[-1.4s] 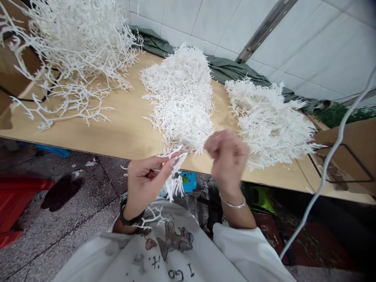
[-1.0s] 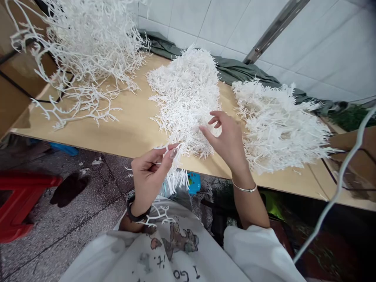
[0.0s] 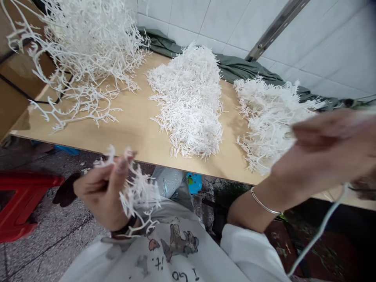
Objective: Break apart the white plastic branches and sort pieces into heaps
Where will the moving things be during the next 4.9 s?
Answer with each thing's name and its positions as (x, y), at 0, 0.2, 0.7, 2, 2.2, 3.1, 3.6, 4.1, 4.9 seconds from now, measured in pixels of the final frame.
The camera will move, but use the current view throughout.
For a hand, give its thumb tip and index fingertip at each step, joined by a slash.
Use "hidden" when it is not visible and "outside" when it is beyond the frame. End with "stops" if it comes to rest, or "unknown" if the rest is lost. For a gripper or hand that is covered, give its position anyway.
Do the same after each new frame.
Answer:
white plastic branch: (138, 192) (158, 187) (168, 183) (173, 188) (183, 179) (174, 182) (188, 183) (185, 175) (187, 223)
left hand: (124, 154)/(127, 158) (150, 154)/(150, 155) (167, 154)/(168, 151) (165, 155)/(182, 166) (205, 190)/(191, 185) (190, 168)/(184, 181) (196, 170)/(196, 187) (198, 167)/(194, 179) (203, 203)/(186, 229)
right hand: (353, 96)/(303, 134) (202, 121)/(208, 116) (177, 163)/(174, 172) (190, 181)/(186, 188) (196, 168)/(203, 183) (218, 126)/(215, 117) (285, 102)/(274, 132) (205, 172)/(198, 163) unknown

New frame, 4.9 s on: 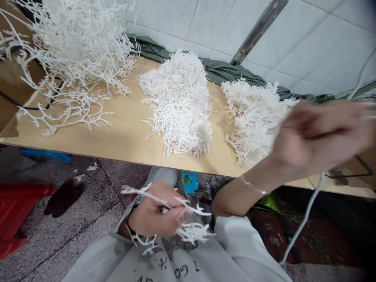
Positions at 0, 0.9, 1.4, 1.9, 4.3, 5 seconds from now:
white plastic branch: (176, 215) (166, 167) (171, 170) (180, 169) (170, 168) (173, 166)
left hand: (189, 195)/(176, 222) (165, 153)/(178, 158) (180, 162)/(175, 182) (195, 157)/(205, 170) (170, 155)/(182, 172) (177, 158)/(184, 177)

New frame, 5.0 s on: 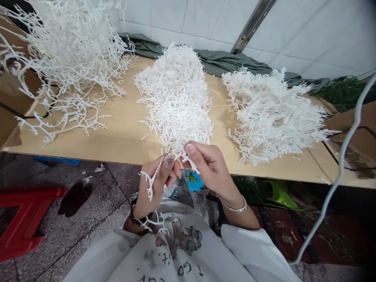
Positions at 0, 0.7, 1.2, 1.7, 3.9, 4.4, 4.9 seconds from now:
white plastic branch: (164, 168) (156, 172) (150, 175) (114, 196) hidden hidden hidden
white plastic branch: hidden hidden hidden hidden hidden (291, 105) outside
right hand: (186, 148)/(191, 169) (211, 94)/(214, 98) (163, 150)/(166, 164) (291, 101)/(250, 108) (197, 151)/(190, 149) (288, 96)/(291, 105) outside

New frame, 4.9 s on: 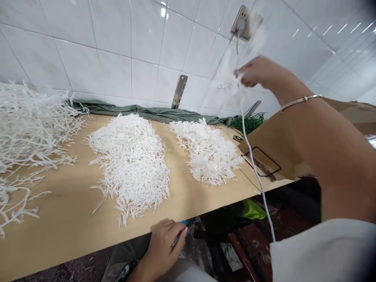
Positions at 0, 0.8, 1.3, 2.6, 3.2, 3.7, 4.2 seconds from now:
white plastic branch: (232, 70) (133, 236) (111, 257) (97, 236) (46, 238) outside outside
left hand: (185, 230)/(187, 236) (128, 216)/(147, 205) (113, 253)/(121, 273) (106, 256)/(113, 275) (46, 272)/outside outside outside
right hand: (227, 70)/(238, 81) (145, 236)/(161, 252) outside/(122, 252) (117, 193)/(116, 211) (57, 163)/(82, 192) outside (149, 162)/(148, 159)

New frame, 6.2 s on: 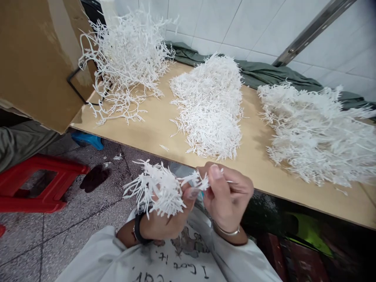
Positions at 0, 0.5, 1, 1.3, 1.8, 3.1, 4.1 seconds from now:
white plastic branch: (162, 188) (145, 178) (156, 176) (164, 175) (153, 184) (164, 183) (168, 179)
right hand: (204, 170)/(211, 198) (266, 108)/(255, 106) (224, 107)/(232, 123) (177, 185)/(185, 182) (300, 103)/(290, 130) (237, 123)/(242, 110) unknown

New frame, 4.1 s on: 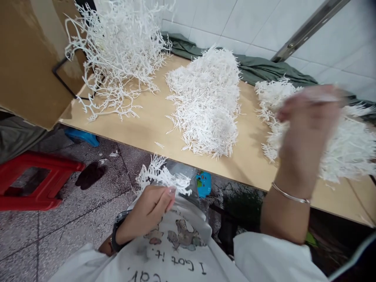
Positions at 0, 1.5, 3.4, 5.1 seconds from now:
white plastic branch: (162, 177) (163, 162) (154, 170) (164, 174)
left hand: (171, 188)/(163, 211) (165, 171)/(162, 197) (154, 184)/(155, 209) (153, 192)/(152, 221)

